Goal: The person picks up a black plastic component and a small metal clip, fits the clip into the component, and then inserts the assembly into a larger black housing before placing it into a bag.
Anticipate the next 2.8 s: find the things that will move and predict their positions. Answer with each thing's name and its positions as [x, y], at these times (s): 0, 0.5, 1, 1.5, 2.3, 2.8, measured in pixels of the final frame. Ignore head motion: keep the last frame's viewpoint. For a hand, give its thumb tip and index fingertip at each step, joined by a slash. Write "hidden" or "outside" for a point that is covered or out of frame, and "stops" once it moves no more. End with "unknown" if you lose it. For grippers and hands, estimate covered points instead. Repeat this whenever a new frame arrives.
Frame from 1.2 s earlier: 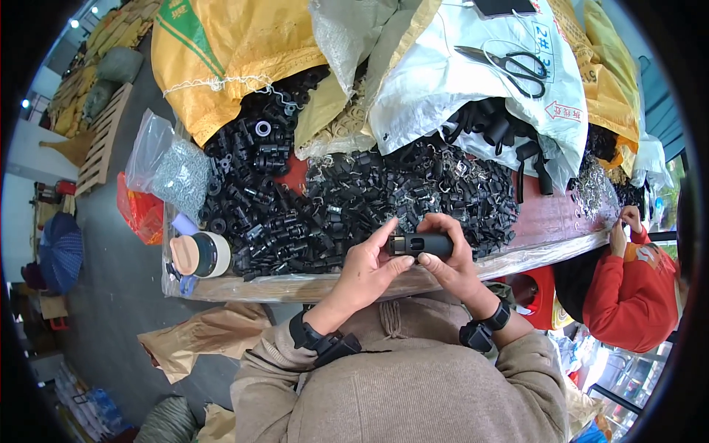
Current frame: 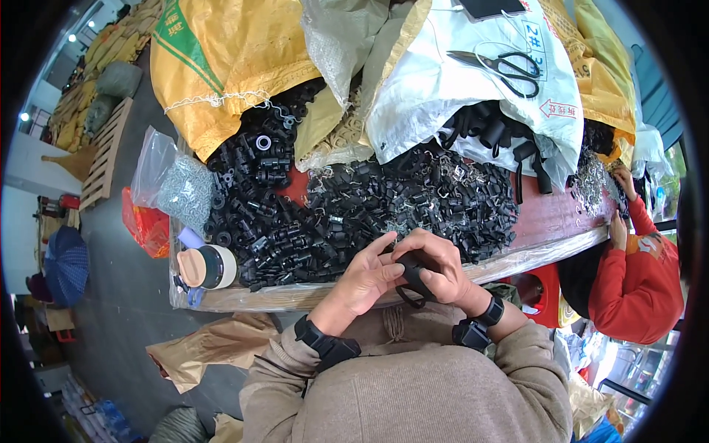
black cylindrical housing with strap: [413, 274] [436, 271] [440, 270] [428, 308] hidden hidden
left hand: [399, 267]/[401, 233] [423, 273]/[401, 221] [424, 274]/[406, 223] [439, 273]/[447, 221] [273, 200]/[264, 187] [293, 236]/[301, 222]
right hand: [420, 280]/[401, 246] [442, 291]/[426, 247] [436, 285]/[429, 253] [422, 330]/[410, 294] [506, 294]/[510, 285] [414, 232]/[418, 229]

